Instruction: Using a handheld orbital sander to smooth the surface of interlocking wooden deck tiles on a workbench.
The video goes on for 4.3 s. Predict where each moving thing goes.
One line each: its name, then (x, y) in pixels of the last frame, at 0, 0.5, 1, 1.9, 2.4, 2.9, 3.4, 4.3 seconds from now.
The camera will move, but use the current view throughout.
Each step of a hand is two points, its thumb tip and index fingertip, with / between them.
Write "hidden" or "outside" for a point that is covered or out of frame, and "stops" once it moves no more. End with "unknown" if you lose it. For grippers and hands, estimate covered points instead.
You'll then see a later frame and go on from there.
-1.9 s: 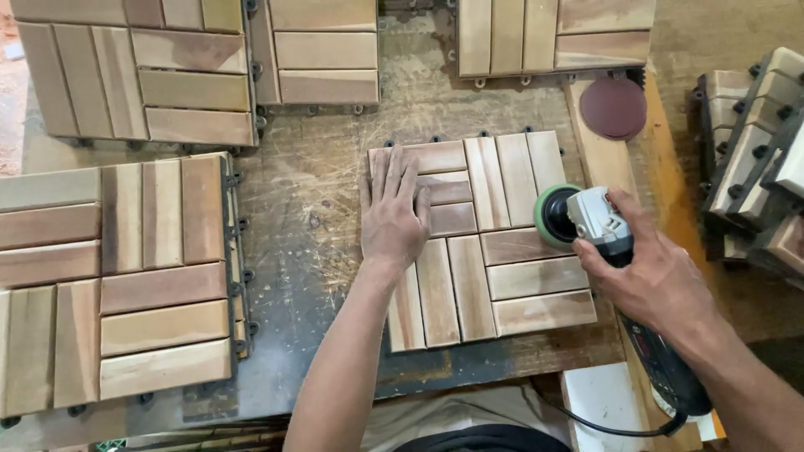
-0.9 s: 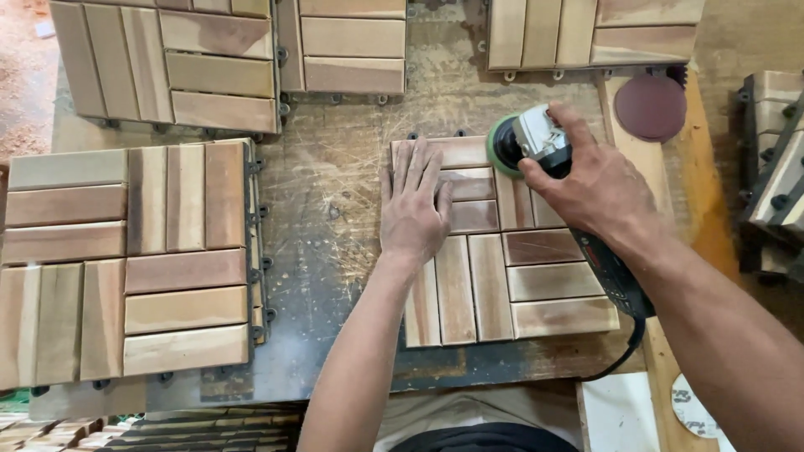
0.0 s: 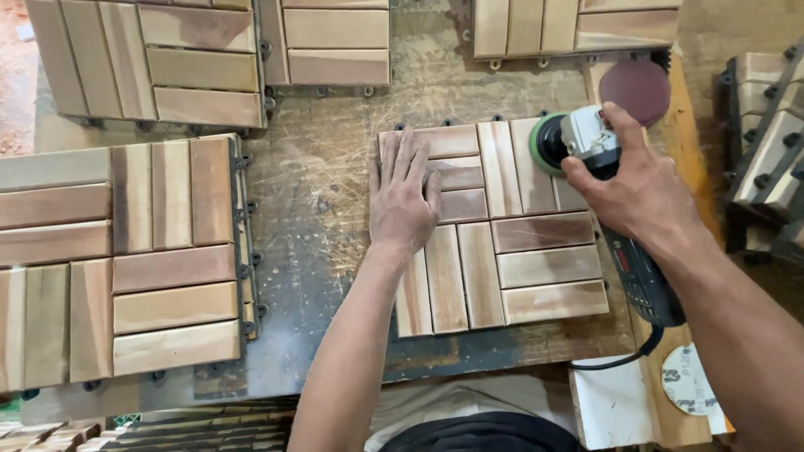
handheld orbital sander with green pad: (611, 203) (614, 247) (584, 174) (575, 234) (613, 172) (635, 284) (620, 182) (597, 305)
left hand: (436, 175)/(428, 142) (436, 176)/(426, 141) (435, 175)/(426, 141) (437, 176)/(426, 141) (477, 179)/(456, 129) (537, 149)/(552, 116) (540, 237)/(514, 184) (483, 295)/(439, 236)
right hand: (568, 160)/(608, 107) (573, 215)/(602, 158) (543, 128)/(580, 78) (535, 214)/(553, 144) (574, 138)/(601, 84) (595, 270)/(614, 197) (579, 151)/(607, 96) (548, 291)/(564, 214)

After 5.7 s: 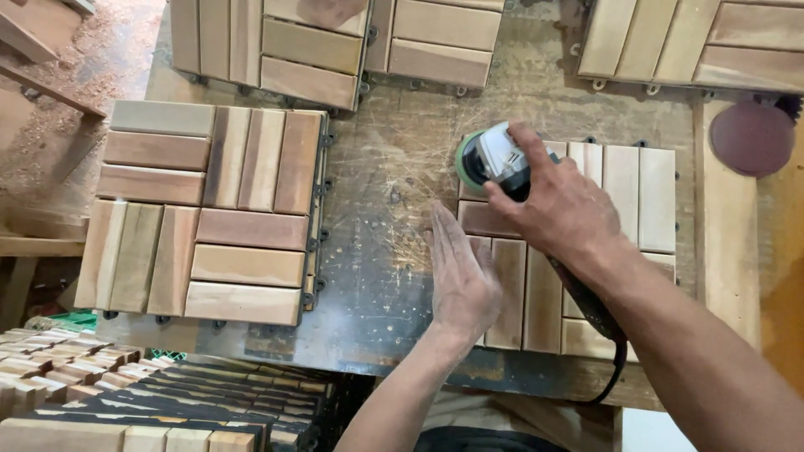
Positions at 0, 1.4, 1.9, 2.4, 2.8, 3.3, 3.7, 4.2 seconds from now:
handheld orbital sander with green pad: (535, 218) (637, 214) (568, 202) (547, 213) (531, 222) (591, 223) (730, 278) (725, 332)
left hand: (484, 245)/(444, 212) (506, 176)/(491, 135) (472, 164)/(445, 136) (437, 173)/(421, 139) (415, 172)/(411, 138) (463, 166)/(448, 137) (546, 169)/(510, 118) (587, 286)/(571, 219)
right hand: (486, 188)/(512, 128) (602, 159)/(643, 114) (529, 158)/(564, 109) (500, 181)/(532, 133) (477, 184)/(506, 136) (543, 183)/(578, 130) (702, 218)/(764, 174) (688, 281)/(737, 231)

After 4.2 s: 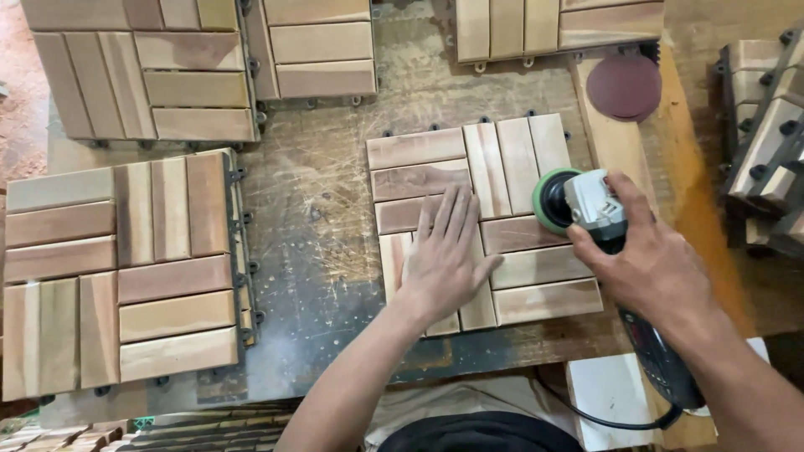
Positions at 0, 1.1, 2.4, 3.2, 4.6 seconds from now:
handheld orbital sander with green pad: (618, 269) (634, 303) (485, 376) (479, 323) (589, 319)
left hand: (504, 256)/(476, 197) (454, 233)/(424, 184) (341, 217)/(396, 179) (293, 226)/(340, 177) (431, 229)/(407, 185)
right hand: (575, 230)/(610, 174) (592, 261)/(628, 208) (449, 379)/(439, 301) (434, 325)/(437, 244) (545, 284)/(577, 221)

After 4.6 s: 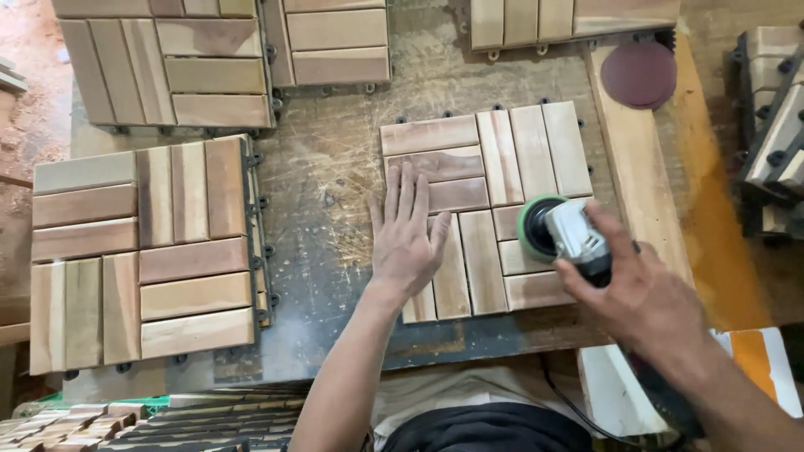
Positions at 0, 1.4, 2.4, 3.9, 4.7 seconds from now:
handheld orbital sander with green pad: (605, 301) (437, 183) (579, 210) (459, 204) (531, 185)
left hand: (447, 213)/(423, 170) (415, 212)/(394, 183) (464, 168)/(437, 128) (426, 277)/(392, 241) (432, 276)/(397, 237)
right hand: (562, 266)/(594, 205) (378, 144)/(397, 89) (534, 165)/(571, 117) (401, 173)/(421, 118) (475, 142)/(508, 86)

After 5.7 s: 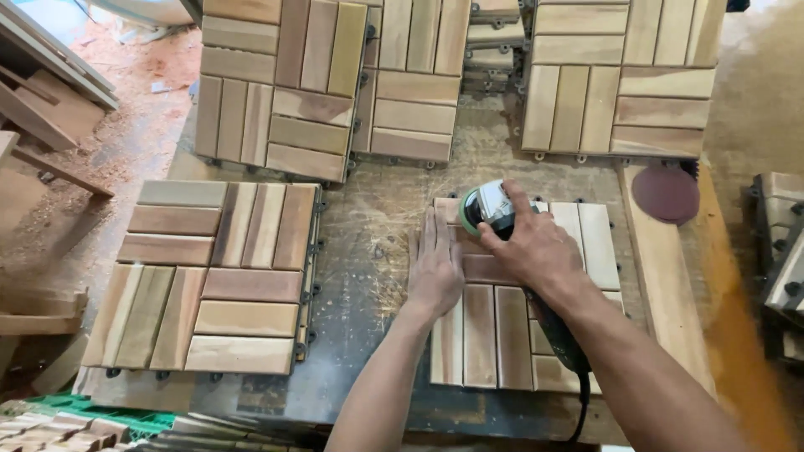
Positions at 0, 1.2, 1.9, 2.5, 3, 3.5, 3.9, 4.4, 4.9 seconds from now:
handheld orbital sander with green pad: (523, 259) (533, 275) (508, 271) (503, 276) (504, 275) (504, 303) (507, 310) (555, 309) (597, 310)
left hand: (460, 246)/(442, 214) (429, 200)/(432, 182) (401, 196)/(413, 182) (408, 194)/(413, 181) (412, 194)/(417, 182) (411, 195)/(418, 182) (412, 194)/(419, 181) (420, 196)/(421, 180) (461, 219)/(443, 192)
right hand: (483, 224)/(507, 186) (491, 239)/(520, 200) (464, 233)/(492, 197) (457, 251)/(478, 209) (459, 249)/(480, 205) (456, 277)/(472, 231) (460, 291)/(477, 239) (510, 278)/(535, 233) (553, 274)/(580, 229)

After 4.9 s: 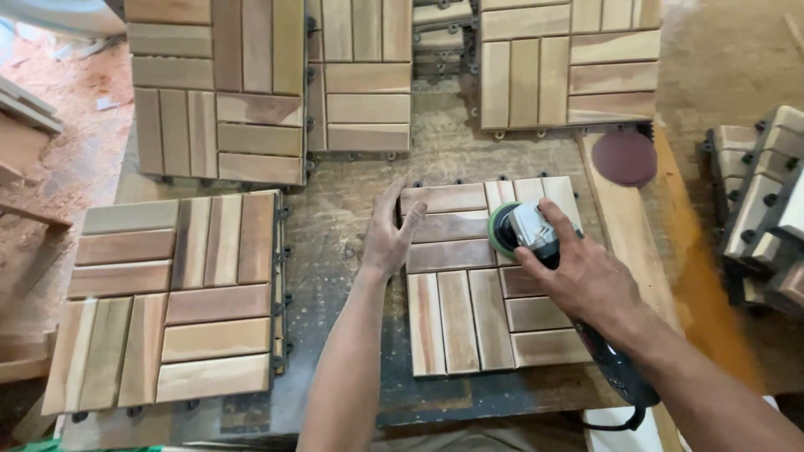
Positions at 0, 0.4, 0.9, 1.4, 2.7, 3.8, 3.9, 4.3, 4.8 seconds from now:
handheld orbital sander with green pad: (565, 284) (597, 301) (596, 236) (536, 227) (596, 330) (601, 316) (576, 315) (556, 356) (638, 404)
left hand: (425, 208)/(405, 182) (443, 214)/(412, 184) (463, 219)/(416, 186) (457, 215)/(416, 185) (450, 213)/(413, 182) (430, 208)/(414, 183) stops
right hand: (520, 253)/(542, 205) (549, 270)/(576, 222) (552, 199)/(586, 158) (493, 199)/(520, 155) (553, 300)/(581, 240) (558, 282)/(593, 228) (536, 287)/(563, 228) (517, 346)/(534, 271) (589, 385)/(622, 315)

